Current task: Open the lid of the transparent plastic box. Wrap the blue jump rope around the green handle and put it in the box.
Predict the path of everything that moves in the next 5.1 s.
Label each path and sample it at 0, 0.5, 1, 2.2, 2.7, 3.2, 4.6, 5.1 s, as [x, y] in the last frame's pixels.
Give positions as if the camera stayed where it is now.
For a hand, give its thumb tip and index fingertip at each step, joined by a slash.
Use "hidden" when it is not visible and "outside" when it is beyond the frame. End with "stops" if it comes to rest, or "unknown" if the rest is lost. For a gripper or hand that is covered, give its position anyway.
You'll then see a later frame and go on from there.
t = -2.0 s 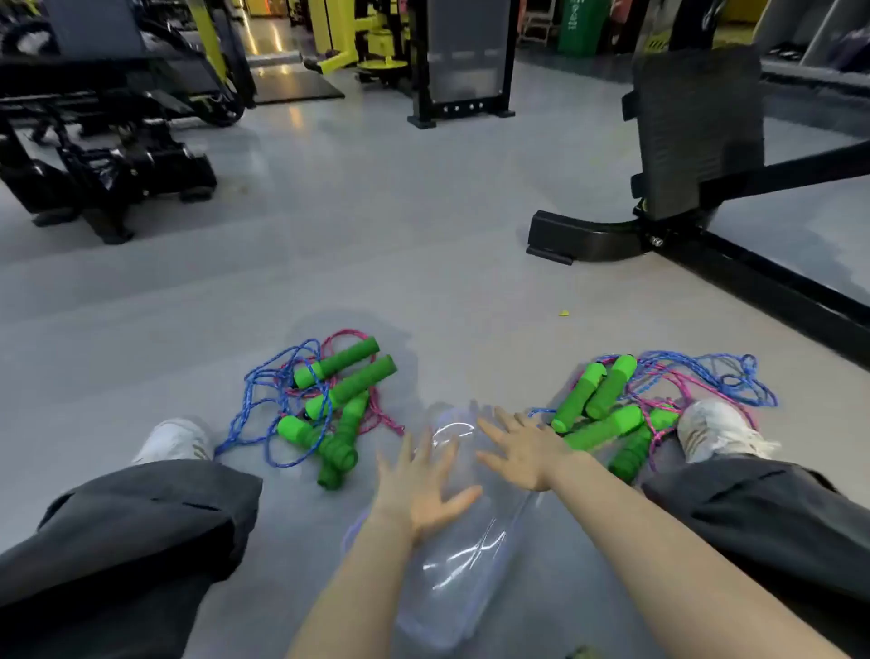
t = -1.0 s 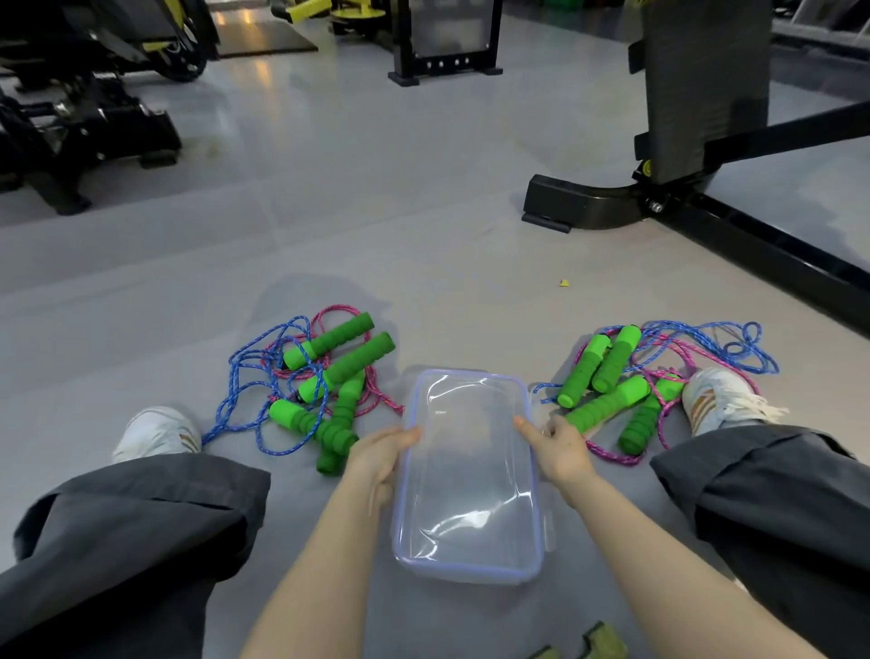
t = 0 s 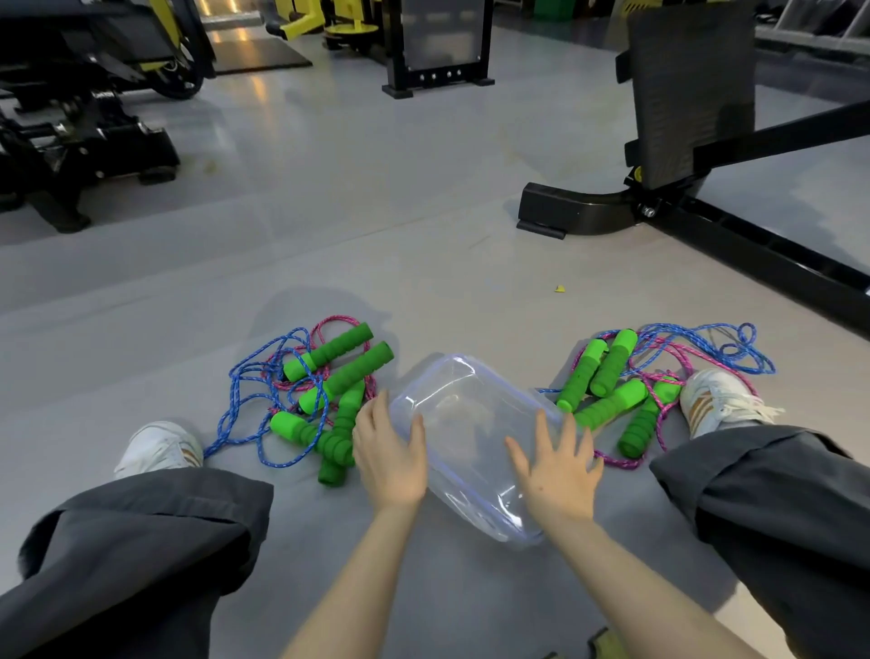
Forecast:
transparent plastic box: [478, 455] [487, 490] [485, 483] [488, 493] [488, 472] [464, 397] [462, 449] [462, 449]
clear lid with blue rim: [478, 443] [487, 474] [485, 465] [471, 422] [522, 364] [560, 402] [461, 462] [461, 462]
left hand: [416, 414]/[378, 388] [405, 441]/[405, 459] [404, 447]/[406, 455] [371, 389]/[377, 408] [396, 425]/[384, 427] [359, 400]/[373, 415] [378, 412]/[367, 413] [361, 358]/[323, 323]
right hand: [511, 438]/[541, 408] [570, 429]/[566, 462] [557, 419]/[598, 453] [583, 434]/[570, 357] [599, 377]/[608, 395] [628, 390]/[615, 397] [520, 380]/[537, 367] [374, 336]/[391, 336]

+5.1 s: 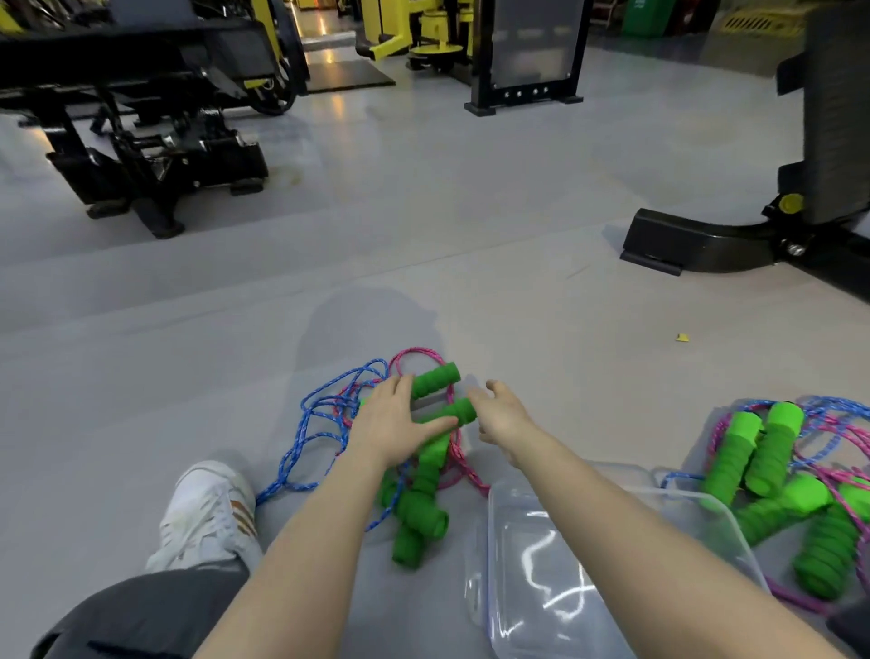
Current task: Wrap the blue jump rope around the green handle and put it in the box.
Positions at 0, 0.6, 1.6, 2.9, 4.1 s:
blue jump rope with green handles: [408, 405] [419, 407] [397, 175] [383, 152] [548, 244]
left hand: [454, 412]/[410, 362] [444, 424]/[412, 394] [436, 79]/[414, 109] [434, 143]/[448, 70] [563, 235]/[434, 32]
right hand: [468, 384]/[483, 382] [460, 377]/[469, 383] [403, 304]/[493, 228] [388, 331]/[389, 172] [587, 326]/[605, 272]

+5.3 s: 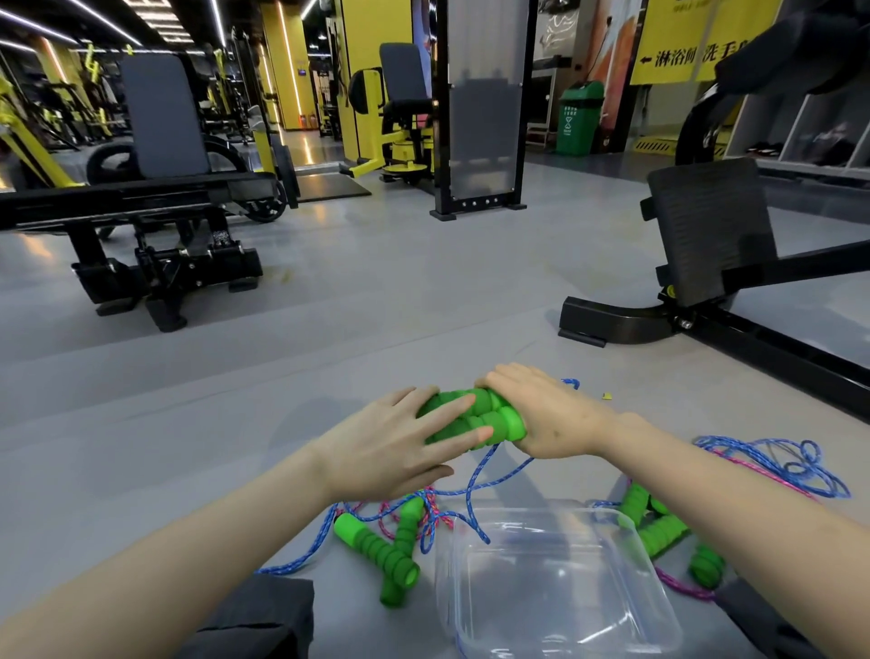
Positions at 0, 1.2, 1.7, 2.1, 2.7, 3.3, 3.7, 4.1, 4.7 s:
blue jump rope with green handles: [478, 419] [476, 457] [469, 456] [465, 433] [468, 423] [437, 406] [449, 427] [509, 456] [530, 430]
left hand: [452, 457]/[483, 419] [450, 506]/[483, 471] [444, 487]/[476, 463] [425, 462]/[455, 439] [426, 457]/[453, 429] [389, 440]/[428, 411] [397, 460]/[442, 432] [440, 482]/[492, 463] [483, 464]/[512, 433]
right hand: [508, 423]/[481, 396] [509, 459]/[481, 423] [502, 463]/[473, 424] [514, 455]/[502, 378] [537, 406]/[525, 408] [536, 429]/[521, 437] [535, 437]/[517, 441] [547, 396]/[513, 404] [559, 374]/[543, 354]

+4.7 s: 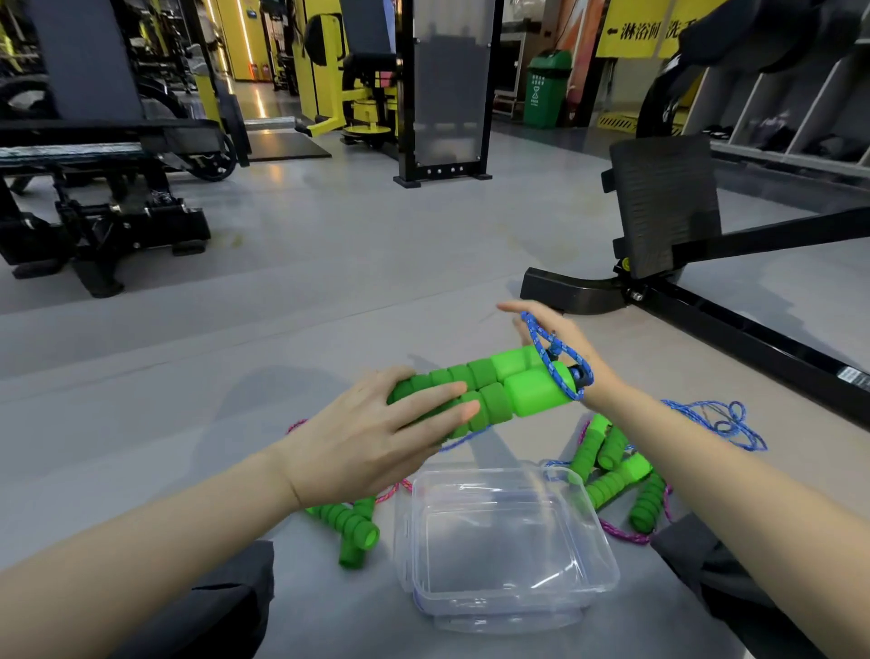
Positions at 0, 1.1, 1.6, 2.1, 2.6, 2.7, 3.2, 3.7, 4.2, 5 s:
blue jump rope with green handles: [487, 390] [428, 358] [458, 408] [446, 321] [385, 322] [390, 330] [485, 380] [422, 303] [450, 363] [443, 321]
left hand: [440, 423]/[468, 393] [369, 397]/[421, 365] [389, 431]/[440, 413] [378, 364]/[424, 333] [318, 357]/[376, 331] [328, 366]/[381, 342] [401, 398]/[463, 389] [376, 345]/[411, 312] [376, 373]/[433, 367] [390, 358]/[429, 327]
right hand: [517, 336]/[502, 317] [462, 412]/[470, 423] [506, 374]/[500, 363] [448, 335]/[453, 354] [475, 350]/[495, 375] [488, 347]/[505, 369] [497, 288]/[511, 311] [469, 343]/[451, 381] [511, 282]/[537, 308] [477, 355]/[475, 390]

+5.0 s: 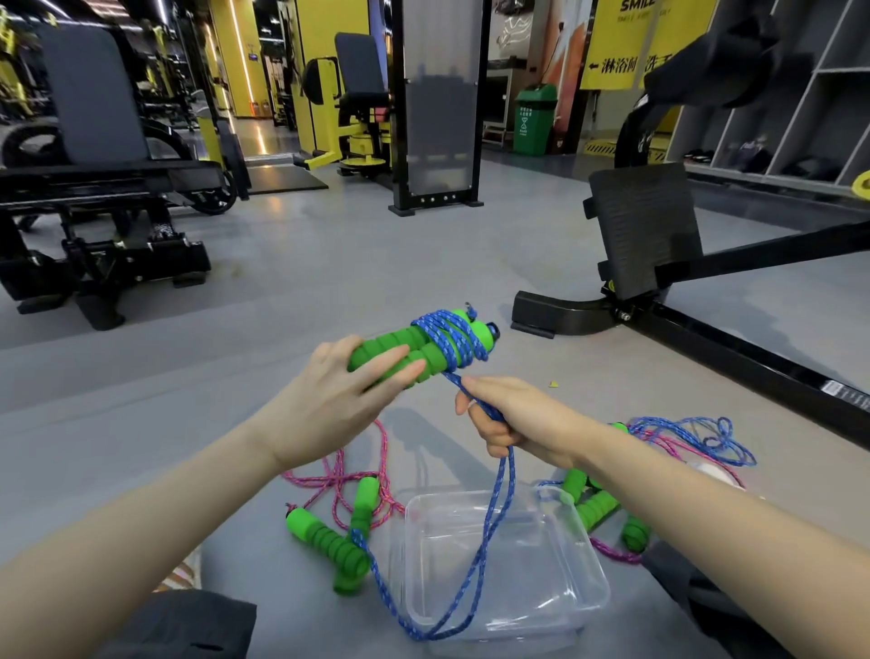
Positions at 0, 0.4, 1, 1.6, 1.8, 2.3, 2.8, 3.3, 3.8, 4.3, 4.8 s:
blue jump rope with green handles: [427, 348] [394, 374] [480, 391] [401, 370] [427, 417] [482, 399] [404, 362] [449, 421] [486, 432] [489, 377] [479, 418]
left hand: [378, 384]/[415, 354] [339, 401]/[390, 379] [409, 416]/[457, 401] [331, 399]/[390, 375] [363, 426]/[415, 418] [414, 424]/[458, 404] [345, 393]/[395, 369] [377, 429]/[435, 422] [419, 434]/[462, 429] [451, 415]/[473, 365] [448, 405]/[479, 391]
right hand: [460, 380]/[458, 412] [478, 363]/[500, 390] [481, 389]/[485, 391] [452, 382]/[469, 405] [450, 354]/[473, 372] [481, 423]/[502, 416] [457, 411]/[457, 428] [458, 362]/[458, 361] [480, 387]/[484, 375] [542, 324]/[490, 344] [503, 382]/[488, 388]

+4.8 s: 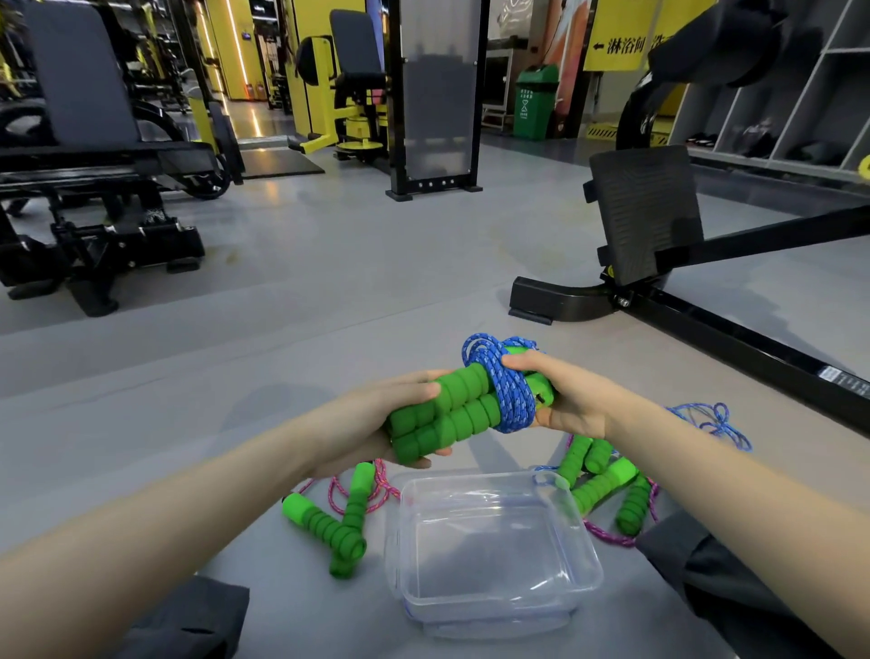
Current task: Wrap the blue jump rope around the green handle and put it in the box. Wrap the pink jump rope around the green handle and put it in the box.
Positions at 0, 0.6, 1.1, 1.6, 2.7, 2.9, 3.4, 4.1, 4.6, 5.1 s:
blue jump rope with green handles: [473, 402] [480, 503] [474, 521] [475, 510] [460, 517] stops
pink jump rope with green handles: [340, 518] [340, 518] [340, 518] [340, 518] [340, 518] [328, 515] [321, 513] [311, 456] [320, 363] [338, 351]
left hand: [442, 390]/[473, 375] [422, 567]/[449, 496] [424, 540]/[471, 493] [450, 521]/[474, 495] [324, 467]/[309, 471] [312, 497]/[280, 511] [314, 495]/[306, 504] [335, 441]/[328, 425] [294, 370]/[312, 339] [285, 369]/[354, 340]
right hand: [498, 366]/[483, 372] [487, 479]/[487, 487] [480, 500]/[480, 502] [487, 485]/[492, 492] [388, 449]/[383, 437] [352, 479]/[346, 468] [326, 507]/[359, 476] [332, 440]/[336, 436] [350, 376]/[327, 349] [390, 365]/[375, 327]

